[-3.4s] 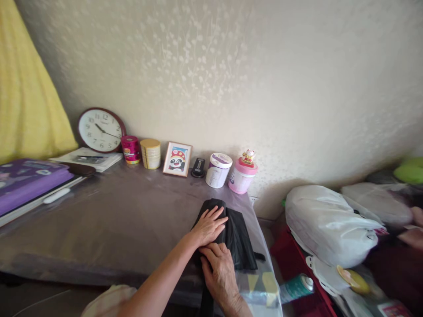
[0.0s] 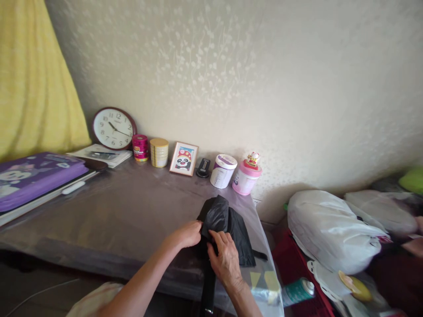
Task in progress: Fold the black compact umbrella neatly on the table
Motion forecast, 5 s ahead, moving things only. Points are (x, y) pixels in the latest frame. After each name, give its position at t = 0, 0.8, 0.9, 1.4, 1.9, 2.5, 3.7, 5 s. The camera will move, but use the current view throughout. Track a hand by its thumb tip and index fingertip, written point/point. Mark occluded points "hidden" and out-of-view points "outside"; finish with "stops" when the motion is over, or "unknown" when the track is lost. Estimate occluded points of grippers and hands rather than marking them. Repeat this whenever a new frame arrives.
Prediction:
left hand: (199, 229)/(206, 228) (227, 224)/(232, 222) (226, 222)/(230, 219) (214, 208)/(213, 200) (223, 231)/(228, 228) (221, 244)/(223, 227) (220, 246)/(222, 227) (226, 223)/(230, 218)
right hand: (213, 244)/(208, 232) (208, 253)/(200, 251) (208, 253)/(201, 250) (208, 253)/(200, 250) (210, 258)/(202, 256) (252, 246)/(252, 238) (226, 231)/(228, 221) (205, 259)/(199, 257)

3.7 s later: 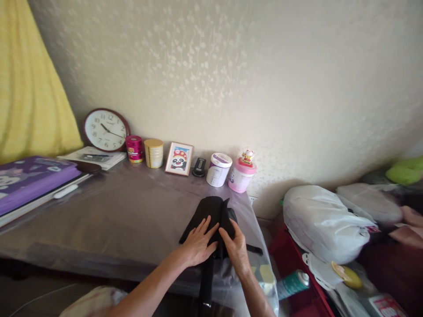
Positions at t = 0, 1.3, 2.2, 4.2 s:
left hand: (216, 242)/(218, 224) (223, 220)/(227, 215) (221, 239)/(214, 223) (205, 251)/(190, 222)
right hand: (222, 227)/(223, 218) (202, 255)/(195, 254) unknown

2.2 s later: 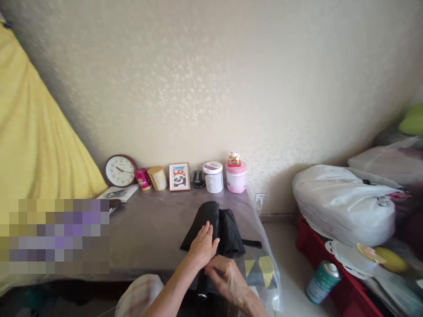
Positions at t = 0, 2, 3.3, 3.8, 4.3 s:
black compact umbrella: (213, 240) (204, 234) (206, 241) (205, 241) (202, 240)
left hand: (216, 239)/(210, 226) (197, 250)/(185, 228) (202, 261)/(192, 231) (202, 260)/(191, 233) unknown

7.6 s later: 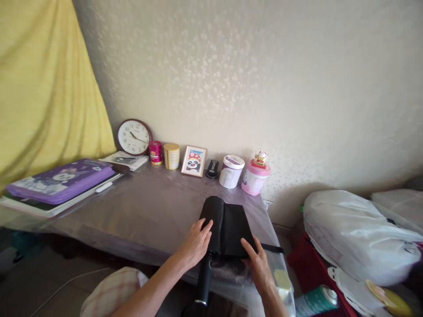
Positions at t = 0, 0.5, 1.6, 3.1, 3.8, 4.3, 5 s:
left hand: (210, 232)/(213, 221) (207, 229)/(212, 221) (198, 220)/(203, 211) (225, 229)/(231, 229) (210, 199)/(209, 195) (212, 225)/(216, 220) (213, 229)/(215, 219)
right hand: (245, 241)/(246, 232) (233, 233)/(233, 232) (204, 243)/(199, 236) (206, 248)/(195, 242) (207, 250)/(197, 247) (205, 255)/(192, 248) (245, 235)/(247, 228)

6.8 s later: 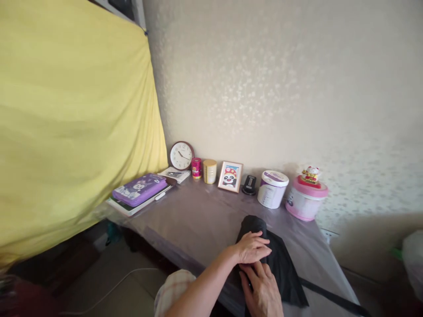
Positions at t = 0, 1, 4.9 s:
left hand: (270, 253)/(275, 254) (258, 251)/(261, 255) (245, 268)/(244, 243)
right hand: (243, 271)/(239, 267) (247, 272)/(241, 272) (252, 269)/(249, 262)

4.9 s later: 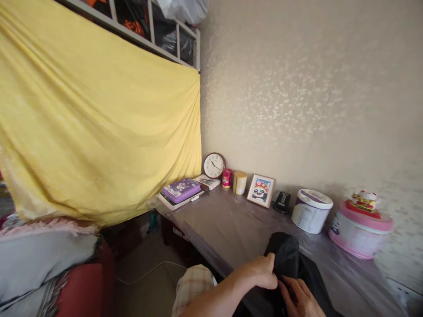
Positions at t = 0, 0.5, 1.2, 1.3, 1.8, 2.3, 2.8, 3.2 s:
black compact umbrella: (287, 280) (287, 281) (289, 288) (290, 288) (290, 286) (288, 282) (288, 285) (287, 287)
left hand: (275, 284)/(274, 259) (273, 268)/(269, 243) (282, 261)/(288, 259) (299, 277)/(305, 279) (295, 257)/(301, 264) (286, 244)/(289, 243) (279, 278)/(283, 268) (279, 282)/(283, 267)
right hand: (283, 287)/(279, 281) (290, 279)/(287, 273) (268, 289)/(258, 272) (267, 289)/(258, 272) (270, 291)/(260, 277) (270, 290)/(260, 277) (317, 302)/(307, 291) (338, 310)/(338, 306)

